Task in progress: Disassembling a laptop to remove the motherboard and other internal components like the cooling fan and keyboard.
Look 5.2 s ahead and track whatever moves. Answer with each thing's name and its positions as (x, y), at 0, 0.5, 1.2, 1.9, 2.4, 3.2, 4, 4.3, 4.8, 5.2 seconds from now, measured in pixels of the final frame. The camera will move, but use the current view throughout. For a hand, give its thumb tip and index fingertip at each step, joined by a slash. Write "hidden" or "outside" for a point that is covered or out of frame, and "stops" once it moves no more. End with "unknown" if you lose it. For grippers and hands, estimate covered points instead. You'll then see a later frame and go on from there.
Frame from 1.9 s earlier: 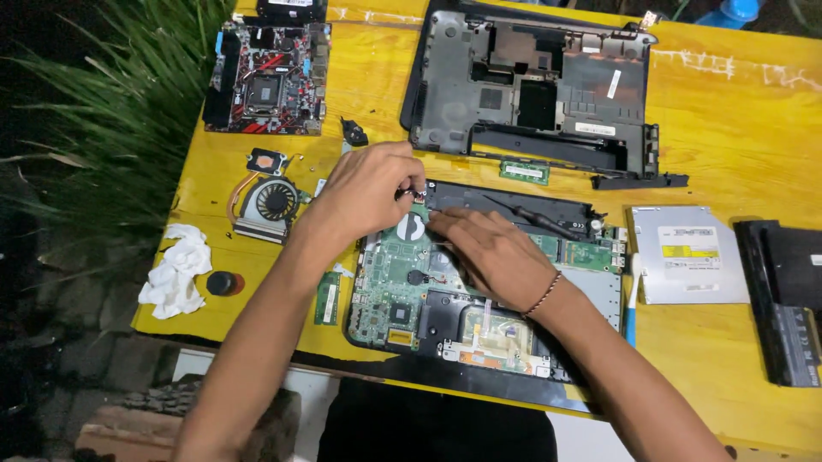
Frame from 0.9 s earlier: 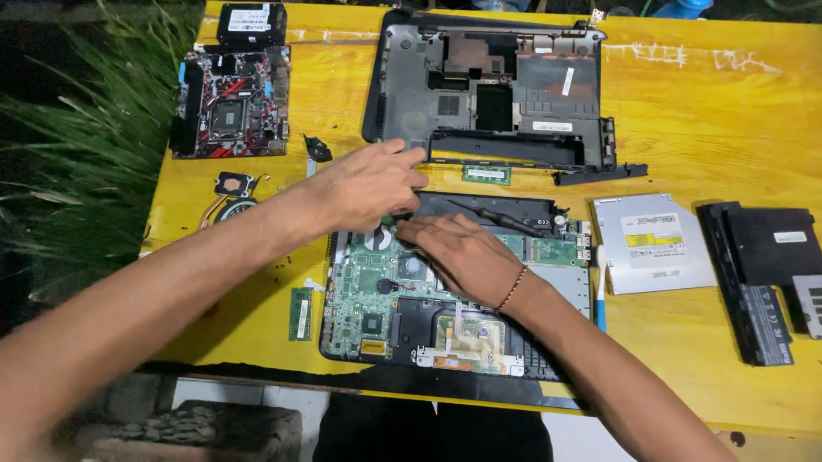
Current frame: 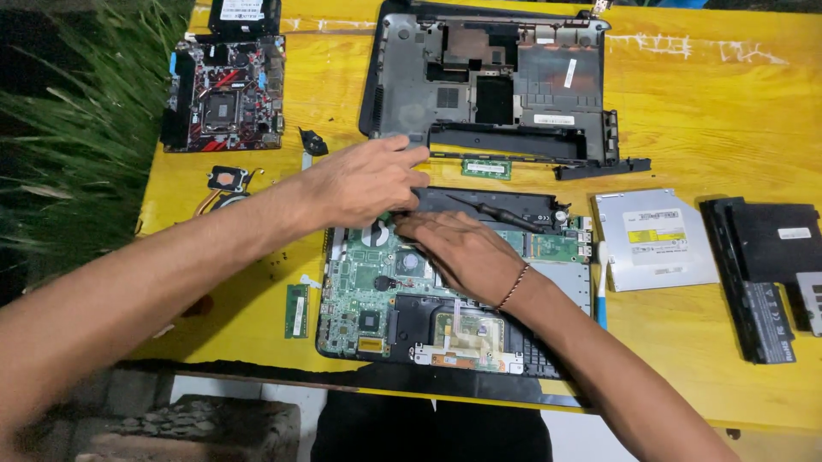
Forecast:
left hand: (393, 199)/(394, 208) (398, 204)/(393, 210) (398, 205)/(396, 209) (390, 206)/(400, 206) (389, 207)/(400, 206) (402, 202)/(402, 206) (360, 191)/(373, 188) (353, 201)/(356, 195) (329, 230)/(333, 207) (307, 303)/(299, 285)

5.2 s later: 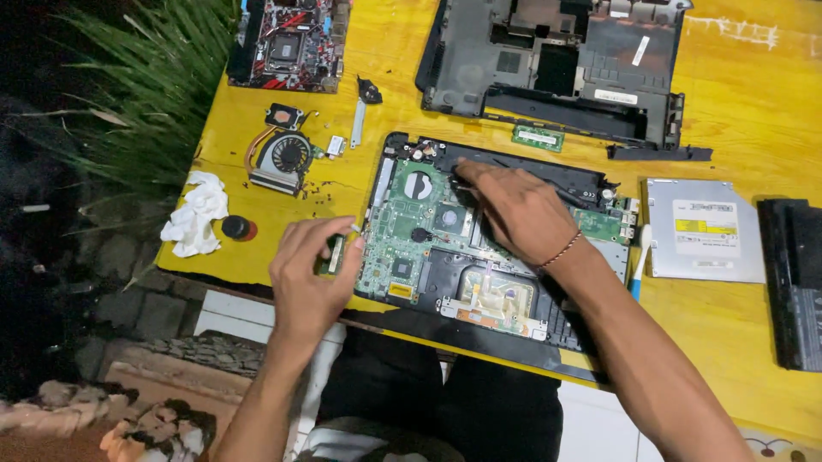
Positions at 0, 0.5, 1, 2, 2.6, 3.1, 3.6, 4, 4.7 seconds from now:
left hand: (356, 240)/(353, 221) (340, 262)/(341, 260) (324, 259)/(316, 247) (347, 260)/(352, 255) (351, 260)/(353, 258) (345, 255)/(343, 255) (357, 255)/(353, 247) (359, 278)/(359, 269) (353, 278)/(348, 268)
right hand: (476, 194)/(460, 174) (527, 152)/(508, 129) (637, 257)/(617, 222) (604, 277)/(586, 270) (605, 275)/(585, 272) (603, 276)/(581, 275) (605, 278)/(585, 277) (602, 278)/(582, 275) (562, 290)/(563, 293)

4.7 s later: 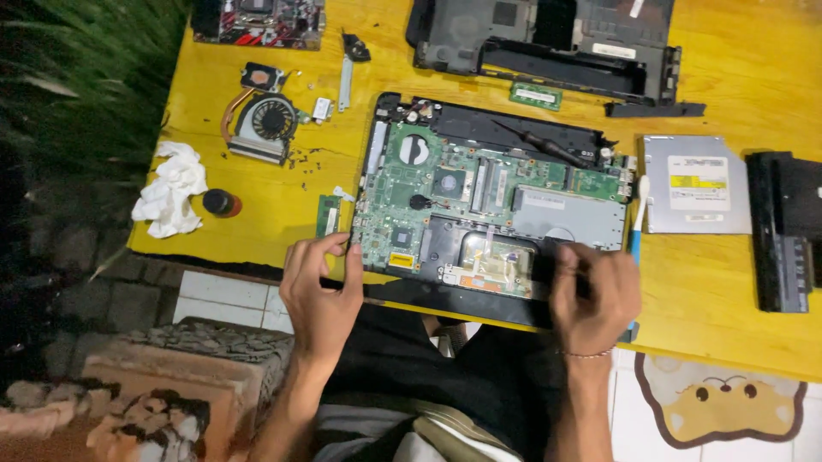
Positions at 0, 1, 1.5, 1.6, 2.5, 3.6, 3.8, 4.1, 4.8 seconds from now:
black screwdriver: (539, 142) (551, 147) (623, 157) (666, 194) (701, 237) stops
right hand: (570, 249)/(570, 252) (598, 173)/(601, 143) (655, 193)/(655, 180) (688, 236)/(691, 226) (656, 288)/(670, 284) (603, 201)/(607, 172) (592, 204)/(604, 171) (592, 204)/(608, 171) (601, 199)/(613, 170)

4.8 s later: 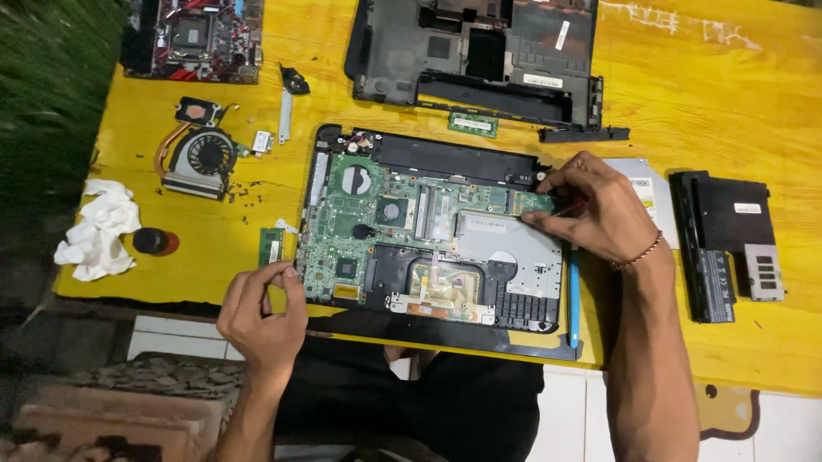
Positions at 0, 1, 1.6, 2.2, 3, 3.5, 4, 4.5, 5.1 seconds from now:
left hand: (283, 269)/(287, 263) (367, 298)/(343, 275) (366, 296)/(348, 280) (367, 293)/(348, 281) (321, 284)/(309, 274) (278, 286)/(281, 276) (277, 286)/(279, 273) (347, 307)/(316, 278) (364, 299)/(343, 282)
right hand: (530, 221)/(540, 192) (528, 220)/(539, 190) (498, 225)/(509, 178) (485, 213)/(488, 182) (492, 203)/(491, 177) stops

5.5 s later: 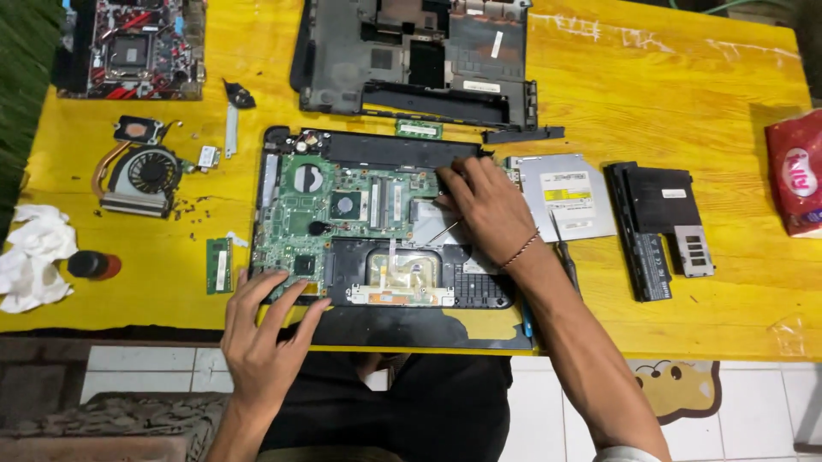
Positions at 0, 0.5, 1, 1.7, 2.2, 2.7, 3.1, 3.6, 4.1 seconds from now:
left hand: (326, 302)/(304, 285) (325, 301)/(304, 288) (325, 301)/(303, 287) (321, 296)/(298, 283) (321, 297)/(296, 284) (320, 296)/(295, 275) (321, 297)/(295, 271) (319, 295)/(293, 277) (319, 296)/(259, 254)
right hand: (438, 195)/(443, 166) (439, 197)/(445, 168) (438, 199)/(443, 169) (438, 198)/(437, 171) (440, 202)/(446, 169) (453, 185)/(452, 165) (486, 189)/(497, 161) (471, 207)/(473, 180) (469, 202)/(469, 179)

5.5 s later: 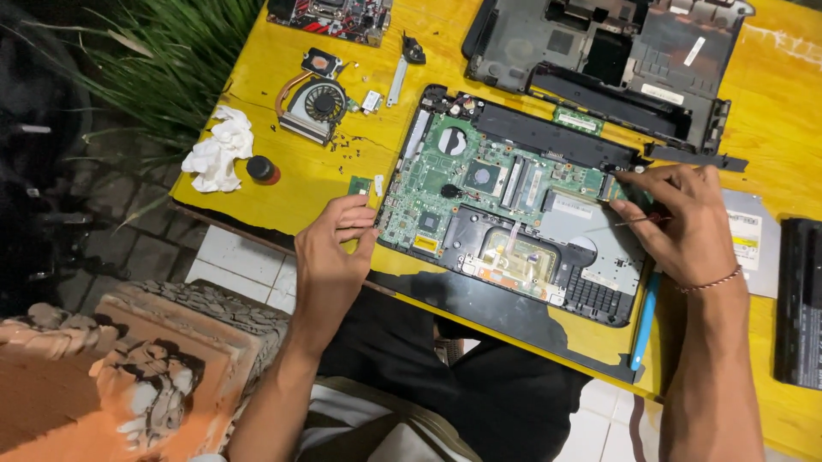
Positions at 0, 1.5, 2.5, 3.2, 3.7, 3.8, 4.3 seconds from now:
left hand: (379, 234)/(370, 201) (371, 224)/(372, 226) (371, 228)/(367, 224) (374, 225)/(365, 220) (378, 226)/(367, 201) (400, 231)/(376, 198) (428, 220)/(387, 185)
right hand: (616, 208)/(619, 174) (609, 200)/(618, 169) (510, 187)/(561, 179) (502, 221)/(542, 197) (502, 219)/(543, 199) (501, 217)/(542, 198) (495, 212)/(542, 194)

